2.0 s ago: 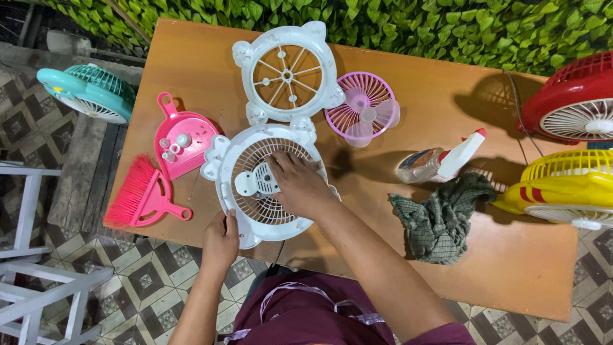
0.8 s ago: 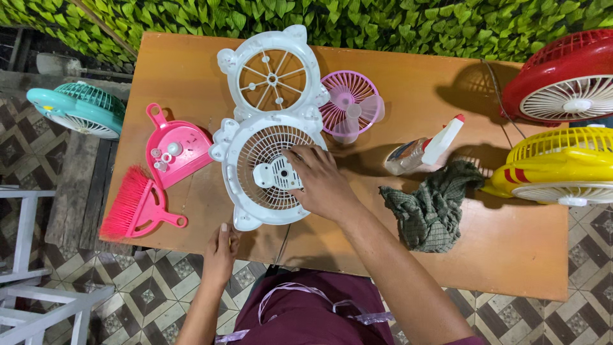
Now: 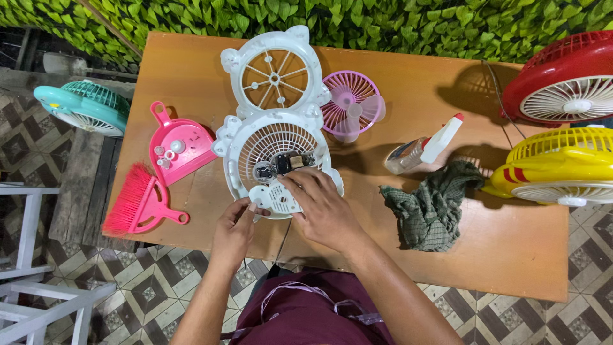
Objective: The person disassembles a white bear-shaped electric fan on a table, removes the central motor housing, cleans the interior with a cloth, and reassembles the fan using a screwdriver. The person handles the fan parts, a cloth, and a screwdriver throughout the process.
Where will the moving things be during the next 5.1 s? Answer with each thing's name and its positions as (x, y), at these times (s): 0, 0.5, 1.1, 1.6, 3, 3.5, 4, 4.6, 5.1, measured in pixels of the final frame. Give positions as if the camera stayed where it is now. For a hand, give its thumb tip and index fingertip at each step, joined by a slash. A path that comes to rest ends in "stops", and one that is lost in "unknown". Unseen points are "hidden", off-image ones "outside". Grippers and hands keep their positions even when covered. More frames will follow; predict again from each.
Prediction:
white slotted motor cover: (277, 197) (280, 197) (280, 191) (279, 190) (234, 199) (186, 214) (201, 223) (225, 221) (220, 218)
yellow and black screwdriver: hidden hidden hidden hidden hidden hidden hidden (228, 254) (216, 243)
left hand: (253, 207)/(260, 200) (250, 204)/(256, 201) (245, 202)/(252, 198) (244, 199)/(250, 195) (219, 185)/(224, 178) (171, 206)/(180, 197) (186, 216)/(193, 208) (212, 212)/(220, 208) (206, 211)/(215, 207)
right hand: (294, 214)/(282, 177) (296, 217)/(294, 171) (323, 174)/(313, 169) (312, 179)/(307, 170) (256, 241)/(254, 220) (297, 229)/(297, 222) (308, 219)/(308, 204) (300, 186)/(303, 185) (298, 180)/(300, 182)

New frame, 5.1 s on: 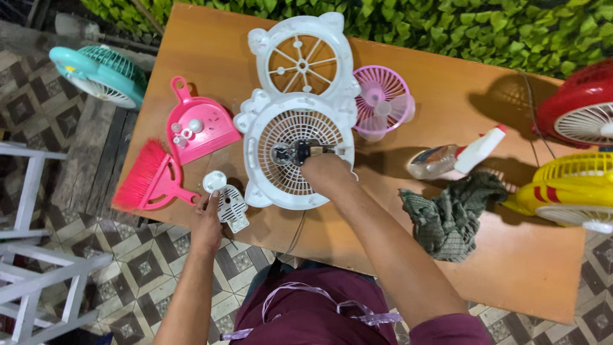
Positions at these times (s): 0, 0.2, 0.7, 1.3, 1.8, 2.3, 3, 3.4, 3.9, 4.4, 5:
white slotted motor cover: (228, 202) (228, 202) (229, 203) (228, 207) (227, 203) (228, 183) (230, 211) (229, 220) (228, 226) (272, 234) (286, 231)
yellow and black screwdriver: (222, 227) (217, 222) (205, 209) (205, 214) (205, 211) hidden hidden hidden (290, 239) (330, 179) (337, 176)
left hand: (216, 193)/(224, 191) (216, 192)/(225, 191) (218, 194)/(226, 192) (216, 197)/(224, 194) (215, 194)/(220, 189) (219, 173)/(218, 171) (213, 206)/(216, 206) (206, 215)/(213, 209) (208, 217)/(219, 206) (261, 208)/(269, 205) (279, 208)/(286, 200)
right hand: (314, 174)/(314, 176) (315, 176)/(313, 175) (269, 162)/(273, 156) (220, 132)/(222, 135) (210, 159)/(207, 146) (373, 219)/(374, 211) (237, 275)/(242, 255) (239, 271)/(239, 266) (309, 260)/(312, 258) (297, 204)/(293, 203) (299, 191)/(294, 189)

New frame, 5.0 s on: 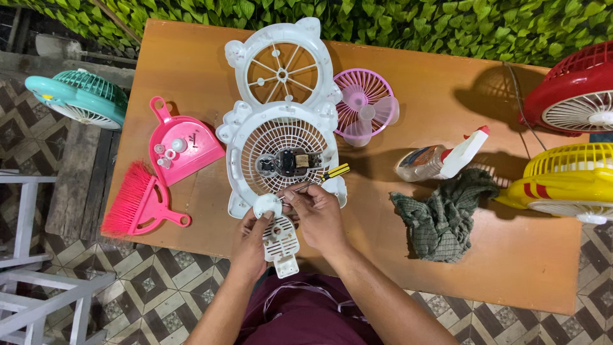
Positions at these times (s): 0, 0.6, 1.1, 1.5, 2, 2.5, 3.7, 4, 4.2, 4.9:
white slotted motor cover: (279, 237) (279, 236) (273, 235) (273, 239) (271, 242) (270, 243) (268, 255) (268, 259) (268, 257) (266, 238)
yellow and black screwdriver: (324, 177) (318, 178) (290, 193) (300, 182) (295, 186) (291, 188) (253, 219) (250, 232) (257, 225) (312, 176)
left hand: (269, 214)/(276, 205) (271, 213)/(276, 205) (269, 211)/(273, 200) (265, 218)/(270, 201) (259, 224)/(268, 202) (257, 225)/(267, 203) (252, 219)/(259, 209) (254, 217)/(267, 206) (255, 220)/(268, 207) (248, 223)/(262, 205)
right hand: (287, 195)/(282, 194) (285, 196)/(283, 194) (280, 205)/(278, 196) (271, 204)/(272, 199) (268, 210)/(269, 206) (266, 214)/(269, 208) (269, 228)/(263, 215) (266, 232)/(258, 215) (269, 235)/(261, 217) (299, 203)/(297, 208)

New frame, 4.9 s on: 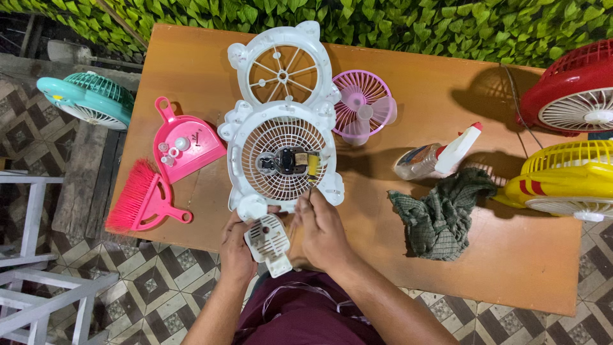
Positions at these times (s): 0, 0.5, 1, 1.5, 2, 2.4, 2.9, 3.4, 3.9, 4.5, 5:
white slotted motor cover: (266, 238) (254, 216) (255, 210) (252, 210) (297, 198) (299, 198) (289, 203) (265, 214) (247, 232) (240, 224) (238, 232)
yellow and black screwdriver: (312, 176) (271, 198) (272, 189) (254, 229) (313, 211) (310, 215) (298, 219) (267, 237) (248, 257) (303, 197) (319, 232)
left hand: (249, 222)/(263, 205) (225, 216)/(229, 192) (209, 205)/(226, 190) (209, 208)/(227, 192) (196, 173)/(179, 148) (208, 163)/(191, 132) (193, 168)/(174, 146) (193, 235)/(208, 215) (224, 243)/(248, 230) (227, 232)/(237, 221) (233, 245)/(232, 221)
right hand: (299, 203)/(297, 208) (273, 232)/(281, 221) (275, 223)/(284, 213) (270, 238)/(283, 217) (321, 221)/(333, 209) (322, 225)/(334, 208) (309, 229)/(323, 212) (285, 240)/(296, 218) (281, 254)/(272, 233) (311, 219)/(303, 221) (296, 238)/(297, 234)

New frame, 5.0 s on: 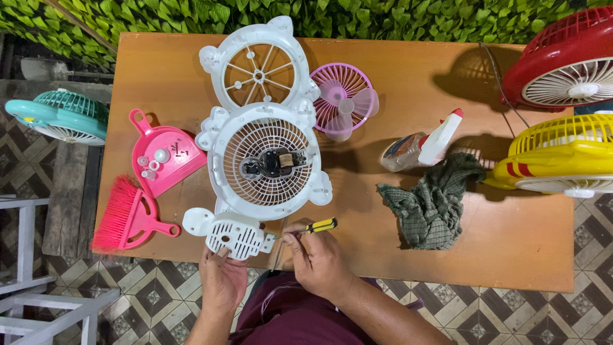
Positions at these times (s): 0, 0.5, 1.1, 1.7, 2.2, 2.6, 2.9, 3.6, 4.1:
white slotted motor cover: (231, 235) (232, 234) (227, 232) (228, 231) (226, 234) (223, 225) (228, 223) (288, 210) (331, 199)
yellow and black screwdriver: (310, 228) (284, 267) (291, 210) (287, 211) (245, 270) (266, 278) (261, 252) (304, 217) (350, 215)
left hand: (226, 248)/(223, 225) (227, 250)/(221, 227) (218, 245)/(218, 216) (220, 243)/(217, 213) (207, 246)/(231, 220) (198, 230)/(236, 199) (201, 228)/(238, 208) (218, 223)/(234, 235) (175, 157)/(186, 154)
right hand: (287, 236)/(288, 232) (278, 261)/(273, 242) (285, 232)/(279, 231) (266, 239)/(265, 230) (262, 279)/(263, 255) (279, 284)/(274, 268) (277, 273)/(277, 262) (298, 245)/(305, 235) (340, 234)/(350, 228)

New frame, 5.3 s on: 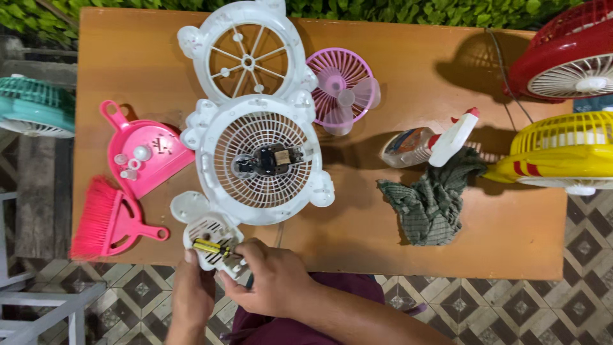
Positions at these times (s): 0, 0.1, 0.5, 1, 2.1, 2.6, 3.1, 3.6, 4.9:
white bear-shaped fan body with motor: (260, 159) (260, 159) (260, 159) (260, 159) (260, 167) (264, 174) (260, 173) (254, 178) (253, 173)
white slotted motor cover: (210, 236) (206, 236) (135, 147) (161, 111) (178, 101) stops
yellow and black screwdriver: (219, 250) (213, 253) (302, 226) (347, 220) (342, 195) (341, 183) (341, 183) (358, 174) (271, 171)
left hand: (186, 252)/(205, 230) (192, 253)/(208, 232) (141, 160)/(128, 146) (168, 127)/(123, 108) (233, 214)/(234, 212) (249, 224)/(249, 232) (243, 225)/(228, 212) (242, 217)/(245, 225) (238, 213)/(238, 216)
right hand: (223, 279)/(239, 251) (219, 285)/(233, 253) (305, 249)/(308, 238) (354, 242)/(351, 231) (354, 216)/(360, 202) (404, 197)/(403, 178) (369, 196)/(383, 182) (351, 181)/(366, 182) (267, 175)/(267, 159)

